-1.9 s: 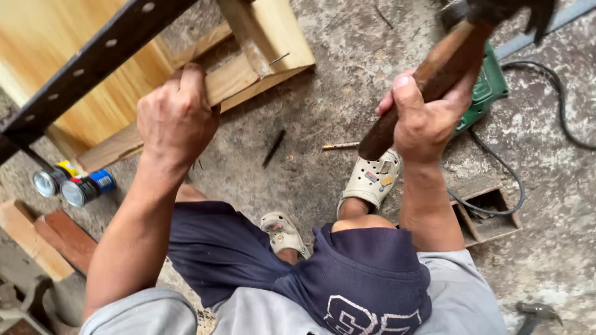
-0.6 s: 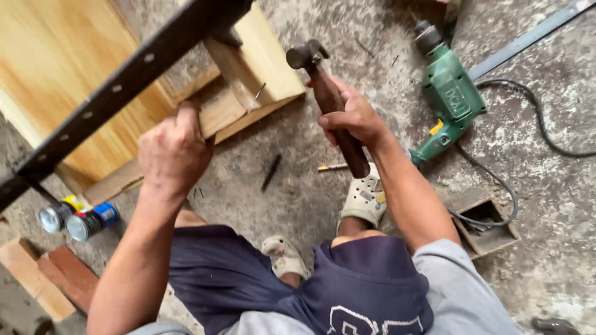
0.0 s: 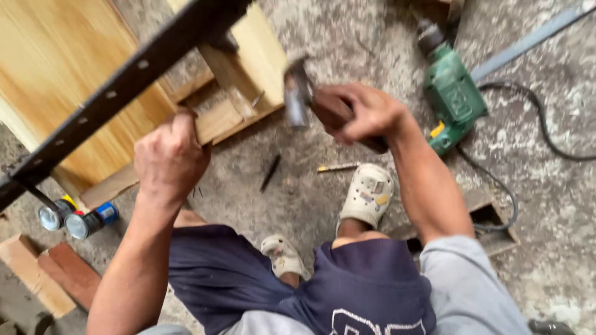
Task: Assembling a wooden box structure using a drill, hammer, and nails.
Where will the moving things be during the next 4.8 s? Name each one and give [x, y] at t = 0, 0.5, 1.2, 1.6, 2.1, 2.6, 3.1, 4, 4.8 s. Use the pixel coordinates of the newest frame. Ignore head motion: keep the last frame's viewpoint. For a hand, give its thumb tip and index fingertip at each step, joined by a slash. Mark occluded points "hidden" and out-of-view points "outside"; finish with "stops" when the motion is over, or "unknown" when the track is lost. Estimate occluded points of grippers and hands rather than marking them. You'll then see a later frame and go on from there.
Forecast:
claw hammer with wooden handle: [326, 104] [340, 85] [339, 87] [352, 90] [324, 110] [400, 91] [322, 106] [310, 127] [357, 96]
left hand: [203, 126]/[190, 113] [193, 130]/[193, 120] [185, 126]/[185, 116] [192, 125]/[183, 119] [198, 123]/[188, 119] [189, 123]/[188, 120] [201, 127]/[189, 113] [191, 123]/[193, 117] [181, 117]/[186, 119]
right hand: [343, 138]/[320, 105] [333, 112]/[318, 66] [329, 115]/[325, 66] [330, 126]/[351, 70] [317, 140]/[331, 85] [367, 113]/[399, 68] [327, 137]/[327, 80] [316, 134]/[328, 88] [325, 129]/[326, 77]

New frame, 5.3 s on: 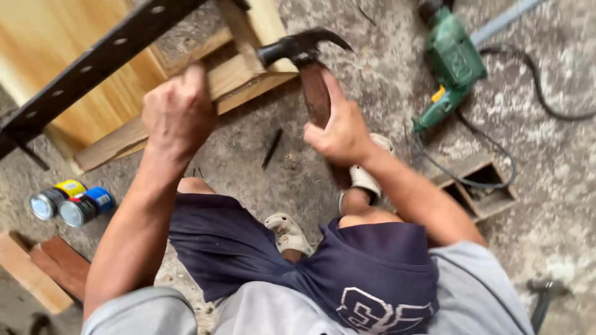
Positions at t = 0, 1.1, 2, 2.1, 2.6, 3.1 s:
claw hammer with wooden handle: [315, 88] [350, 97] [308, 161] stops
green electric drill: [453, 56] [453, 56] [453, 56] [453, 56] [442, 43] outside
left hand: [193, 84]/[198, 82] [239, 92]/[224, 65] [202, 114]/[163, 73] [209, 107]/[167, 81] [222, 104]/[185, 93] [188, 114]/[159, 111]
right hand: [321, 104]/[333, 58] [335, 116]/[350, 65] [433, 74]/[442, 63] [459, 72]/[483, 57] [461, 72]/[473, 59] [509, 70]/[498, 45]

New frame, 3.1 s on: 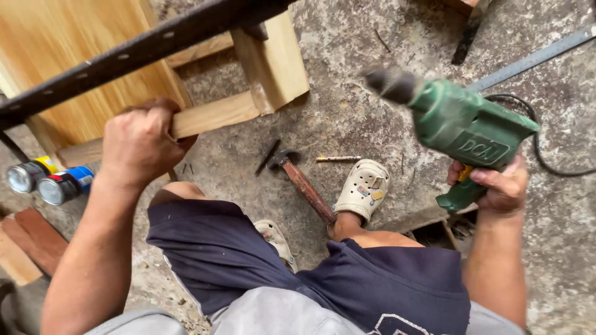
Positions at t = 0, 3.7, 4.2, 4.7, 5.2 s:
green electric drill: [463, 128] hidden hidden hidden [446, 54]
left hand: [199, 125]/[172, 115] [207, 110]/[195, 104] [210, 113]/[196, 107] [208, 116]/[197, 109] [206, 116]/[195, 111]

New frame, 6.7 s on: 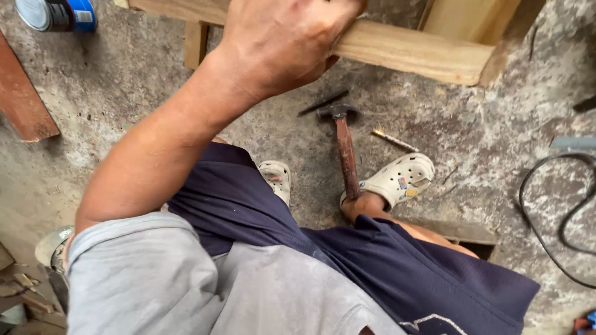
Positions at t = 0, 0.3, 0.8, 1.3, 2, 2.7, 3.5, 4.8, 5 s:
claw hammer with wooden handle: [346, 147] [346, 147] [346, 147] [346, 147] [471, 142] [555, 132] outside outside [553, 110]
green electric drill: outside [587, 158] outside outside stops
thin metal nail: hidden hidden hidden [291, 130] [501, 144] outside outside outside hidden
left hand: [331, 31]/[344, 19] [241, 105]/[240, 103] [231, 31]/[228, 26] [242, 115]/[242, 108] outside outside outside [476, 7]/outside [486, 13]/[498, 3]

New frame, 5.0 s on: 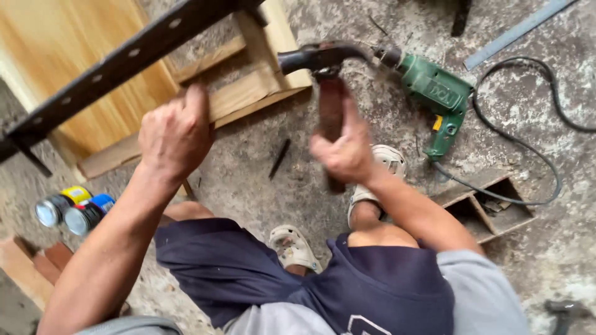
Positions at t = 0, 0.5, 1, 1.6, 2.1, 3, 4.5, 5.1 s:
claw hammer with wooden handle: [330, 102] [430, 67] [322, 98] [337, 164] [256, 212] stops
left hand: [199, 106]/[195, 101] [201, 103]/[195, 98] [194, 101]/[192, 103] [211, 112]/[216, 117] [111, 234]/[81, 231] [93, 200]/[69, 198] [123, 151]/[110, 157] [91, 204]/[104, 196]
right hand: [318, 129]/[329, 76] [368, 102]/[396, 42] [338, 122]/[356, 63] [331, 169]/[327, 139] [356, 162]/[354, 139] [272, 114]/[261, 93] [331, 7]/[333, 31] outside/[376, 15]

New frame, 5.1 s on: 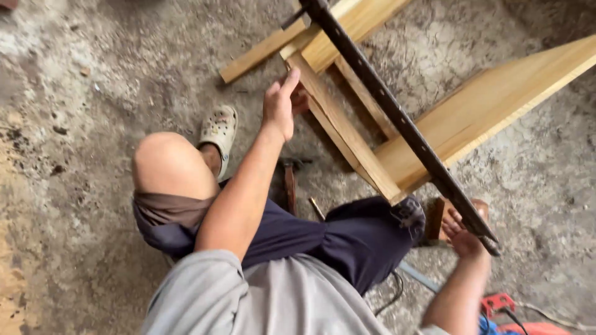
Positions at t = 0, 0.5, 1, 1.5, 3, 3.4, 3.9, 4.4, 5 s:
claw hammer with wooden handle: [291, 183] [291, 183] [291, 183] [308, 173] [314, 140] [318, 138] [314, 142] [312, 140] [320, 148]
left hand: [299, 75]/[302, 78] [304, 79]/[301, 76] [311, 146]/[305, 152] [314, 165]/[312, 163] [324, 77]/[327, 70] [320, 69]/[325, 69] [311, 91]/[316, 77] [299, 88]/[310, 81] [307, 65]/[282, 60]
right hand: [477, 218]/[462, 212] [403, 219]/[404, 213] [461, 225]/[463, 213] [379, 277]/[381, 254] [305, 139]/[306, 132] [305, 146]/[306, 132] [303, 146]/[306, 136] [300, 148]/[303, 131] [308, 182]/[313, 166]

